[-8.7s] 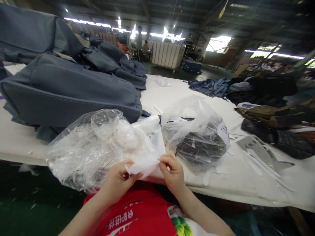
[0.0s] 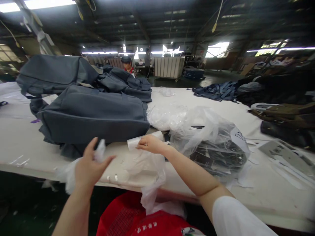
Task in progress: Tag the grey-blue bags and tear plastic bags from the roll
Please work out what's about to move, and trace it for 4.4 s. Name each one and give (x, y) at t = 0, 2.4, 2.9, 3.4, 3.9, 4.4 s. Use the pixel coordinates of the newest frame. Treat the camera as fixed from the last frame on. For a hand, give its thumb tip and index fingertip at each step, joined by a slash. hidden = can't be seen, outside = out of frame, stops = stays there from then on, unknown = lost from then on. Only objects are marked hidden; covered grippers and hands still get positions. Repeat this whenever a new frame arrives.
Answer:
roll of white plastic bags: (145, 140) (149, 149) (153, 152) (160, 144) stops
loose thin white plastic bags: (81, 167) hidden (129, 179) (99, 179) (97, 189) (100, 189)
right hand: (136, 148)/(139, 150) (160, 151)/(158, 155) (167, 181)/(164, 169) (224, 150)/(219, 144) (141, 174)/(140, 157) (139, 179)/(137, 168)

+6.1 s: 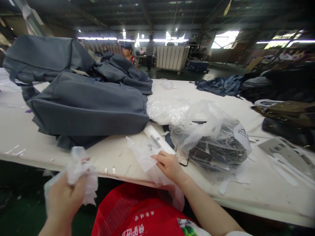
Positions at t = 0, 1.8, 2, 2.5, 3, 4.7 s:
loose thin white plastic bags: hidden (100, 180) (104, 181) (95, 177) (103, 148) hidden
right hand: (156, 160)/(150, 157) (132, 192)/(137, 156) (129, 178)/(134, 160) (155, 157)/(155, 159) (168, 152)/(163, 152) (117, 190)/(125, 154)

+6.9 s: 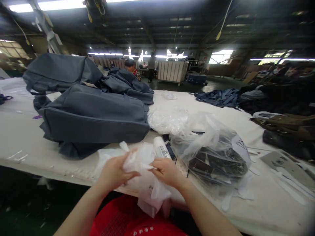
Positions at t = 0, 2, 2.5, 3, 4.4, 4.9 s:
loose thin white plastic bags: (132, 164) hidden hidden (151, 153) hidden (137, 182)
right hand: (150, 168)/(152, 172) (122, 184)/(120, 185) (148, 169)/(151, 155) unknown

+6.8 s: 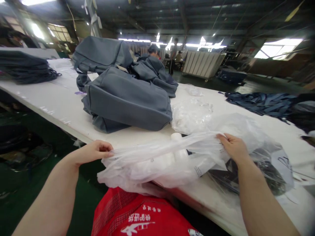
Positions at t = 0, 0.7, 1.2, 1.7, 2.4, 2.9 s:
loose thin white plastic bags: (160, 161) (157, 171) (176, 160) (171, 176) (158, 182) (160, 172)
left hand: (116, 153)/(114, 155) (149, 167)/(146, 164) (110, 161)/(112, 159) (130, 163)/(126, 166) (150, 166)/(150, 154) (152, 149)/(148, 158)
right hand: (218, 134)/(217, 140) (169, 152)/(169, 157) (254, 151)/(248, 147) (234, 167)/(228, 152) (151, 159)/(152, 169) (168, 164)/(168, 176)

